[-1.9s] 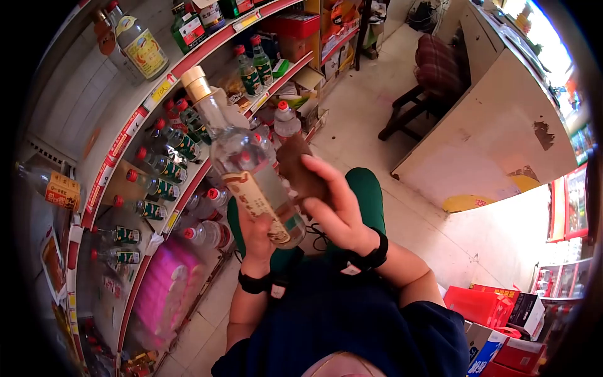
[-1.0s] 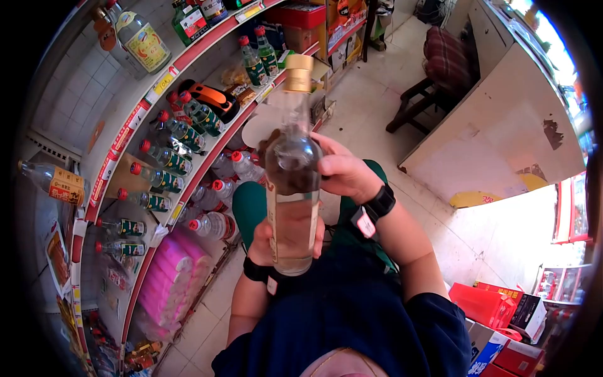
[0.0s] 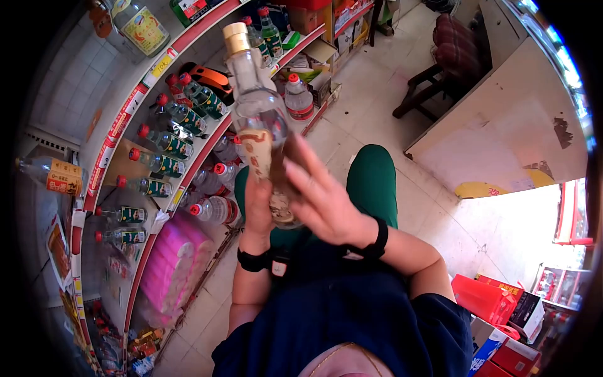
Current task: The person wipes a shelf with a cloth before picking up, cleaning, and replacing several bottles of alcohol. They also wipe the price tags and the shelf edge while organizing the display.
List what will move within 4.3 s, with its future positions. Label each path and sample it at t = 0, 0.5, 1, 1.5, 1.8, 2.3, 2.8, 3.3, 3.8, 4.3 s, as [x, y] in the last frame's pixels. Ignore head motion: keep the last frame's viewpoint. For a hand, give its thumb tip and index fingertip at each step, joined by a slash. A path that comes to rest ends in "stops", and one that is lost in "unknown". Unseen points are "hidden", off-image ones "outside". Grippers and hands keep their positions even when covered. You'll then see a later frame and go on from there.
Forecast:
clear liquor bottle with gold cap and cream label: [263, 134] [278, 137] [274, 163] [292, 178] [289, 145] [277, 154] [288, 161] [253, 142] [110, 95] [106, 56]
brown cloth: [285, 165] [307, 157] [304, 145] [257, 139] [261, 183] [296, 218] [307, 135] [301, 169] [310, 164] [312, 159]
left hand: [266, 180]/[278, 149] [267, 170]/[274, 144] [278, 193]/[301, 159] [268, 190]/[311, 166] [234, 197]/[280, 148] [219, 196]/[292, 156] [295, 210]/[315, 162] [263, 196]/[263, 143] [98, 106]/[122, 85] [100, 53]/[106, 50]
right hand: [294, 190]/[288, 144] [317, 183]/[316, 145] [321, 167]/[313, 141] [284, 163]/[261, 145] [292, 214]/[278, 194] [320, 255]/[308, 245] [322, 155]/[311, 123] [311, 180]/[297, 163] [322, 162]/[310, 154] [322, 155]/[311, 148]

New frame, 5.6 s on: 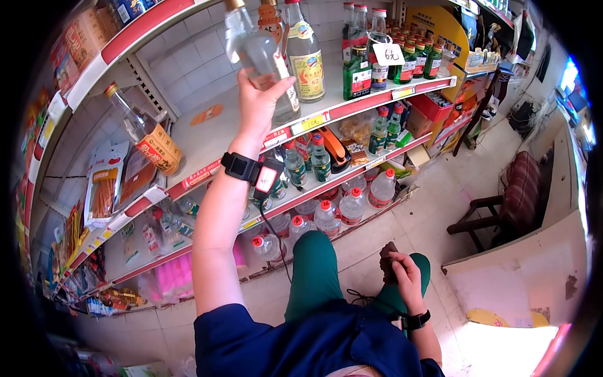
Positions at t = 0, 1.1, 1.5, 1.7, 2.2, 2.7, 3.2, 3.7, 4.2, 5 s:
clear liquor bottle with gold cap and cream label: [264, 66] [278, 72] stops
brown cloth: [388, 262] [383, 262] [379, 265] [376, 264] [375, 264] [378, 260] [381, 245] [366, 255] [361, 264] [360, 261]
orange gourd-shaped price tag: [206, 115] [215, 110] [232, 133] [232, 136] [233, 137] [273, 152] [360, 210] [360, 214] stops
left hand: [291, 77]/[263, 64] [219, 116]/[211, 110] [230, 140]/[225, 132] [231, 141]/[225, 132] [224, 134]/[224, 127] [266, 153]/[266, 149] [329, 195]/[327, 175] [342, 222]/[348, 210] [337, 225]/[346, 213] [347, 241]/[352, 231]
right hand: [394, 261]/[389, 252] [387, 260]/[383, 252] [383, 264]/[379, 255] [380, 262]/[376, 254] [378, 262]/[374, 254] [377, 247]/[374, 238] [384, 221]/[380, 219] [374, 236]/[371, 231] [371, 244]/[368, 242] [368, 242]/[365, 240]

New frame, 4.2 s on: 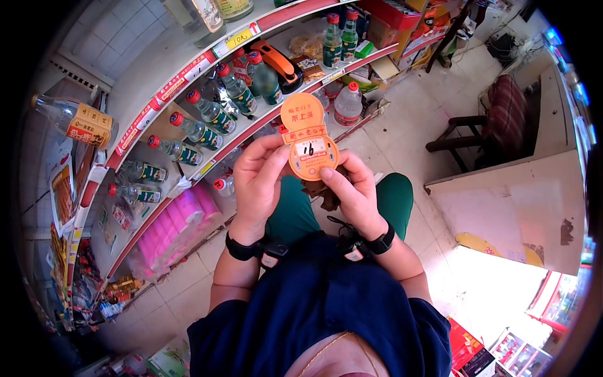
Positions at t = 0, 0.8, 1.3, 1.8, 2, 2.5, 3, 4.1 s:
brown cloth: [322, 192] [321, 188] [316, 185] [298, 185] [291, 193] [112, 97] [163, 43] [140, 40]
orange gourd-shaped price tag: [308, 137] [305, 134] [282, 144] [263, 149] [251, 162] [324, 131] [336, 124] [337, 135]
left hand: [277, 149]/[286, 132] [291, 168]/[295, 153] [264, 168]/[264, 148] [262, 185]/[247, 150] [266, 182]/[248, 147] [88, 65]/[88, 59] [139, 33]/[138, 32] [135, 41]/[135, 38]
right hand: [325, 168]/[321, 164] [322, 164]/[318, 163] [304, 167]/[301, 162] [277, 160]/[276, 160] [266, 173]/[263, 172] [342, 145]/[332, 144] [347, 127]/[345, 133] [343, 135]/[342, 141]

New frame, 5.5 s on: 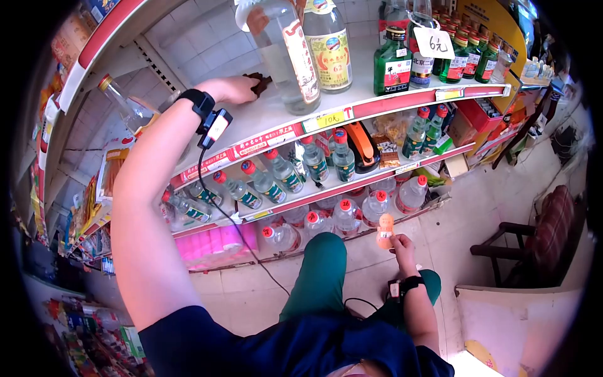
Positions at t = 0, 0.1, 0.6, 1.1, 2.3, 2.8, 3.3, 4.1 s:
brown cloth: [257, 84] [258, 79] [253, 82] [247, 85] [241, 80] [237, 84] [237, 75] [242, 97]
orange gourd-shaped price tag: [385, 231] [389, 231] [381, 227] [383, 228] [378, 229] [379, 235] [373, 230] [374, 235]
left hand: [256, 94]/[258, 83] [257, 88]/[259, 81] [271, 65]/[273, 63] [241, 88]/[244, 87] [234, 85]/[237, 83] [229, 89]/[232, 90] [229, 81]/[231, 82] [236, 105]/[241, 99]
right hand: [392, 234]/[391, 239] [396, 234]/[394, 239] [389, 228]/[388, 234] [390, 231]/[388, 235] [385, 231]/[384, 234] [387, 236]/[385, 240] [380, 232]/[379, 236] [381, 237]/[380, 240]

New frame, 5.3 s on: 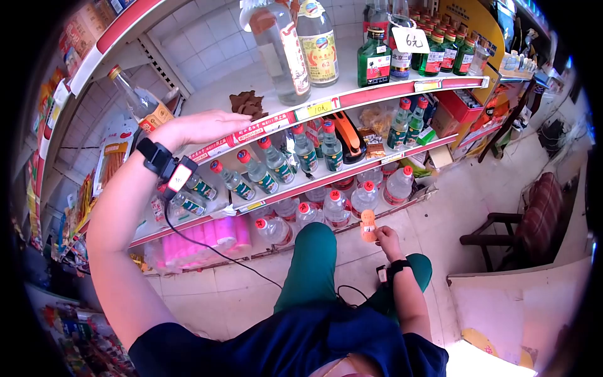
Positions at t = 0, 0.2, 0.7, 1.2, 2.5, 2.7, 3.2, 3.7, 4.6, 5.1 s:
brown cloth: [247, 105] [249, 101] [249, 89] [223, 117] [234, 112] [234, 112] [226, 117] [222, 113] [198, 96] [201, 100]
orange gourd-shaped price tag: [368, 226] [367, 227] [365, 226] [368, 227] [279, 176] [194, 177] [189, 170] [188, 163] [191, 155] [198, 161]
left hand: [250, 120]/[249, 114] [256, 110]/[255, 104] [254, 93]/[247, 102] [230, 128]/[224, 133] [230, 191]/[245, 150] [202, 178]/[219, 159] [191, 165]/[190, 156] [191, 160]/[193, 155] [194, 159]/[194, 150] [202, 161]/[201, 157]
right hand: [374, 228]/[374, 231] [374, 228]/[373, 232] [372, 226]/[371, 229] [375, 229]/[374, 232] [292, 184]/[290, 185] [215, 180]/[221, 182] [225, 117]/[236, 112] [230, 123]/[243, 117] [191, 78]/[187, 76] [208, 101]/[213, 100]

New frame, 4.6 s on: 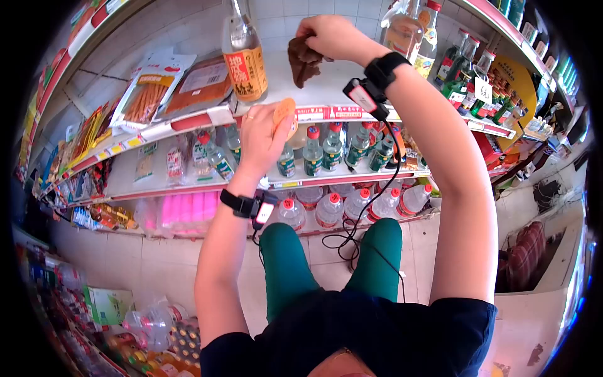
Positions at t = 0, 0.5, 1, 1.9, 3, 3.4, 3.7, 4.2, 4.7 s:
brown cloth: [303, 60] [281, 66] [265, 60] [270, 69] [290, 74] [270, 62] [274, 61] [268, 43] [279, 43]
orange gourd-shaped price tag: [284, 116] [287, 125] [291, 132] [286, 132] [290, 130] hidden hidden hidden hidden
left hand: [289, 122]/[287, 112] [293, 126]/[291, 122] [294, 129]/[291, 126] stops
right hand: [306, 40]/[298, 36] [291, 69]/[291, 71] [271, 59]/[273, 59] [278, 74]/[269, 74] [275, 45]/[276, 44] [264, 41]/[264, 41] [273, 40]/[273, 39] [262, 21]/[262, 18] [269, 22]/[268, 19]

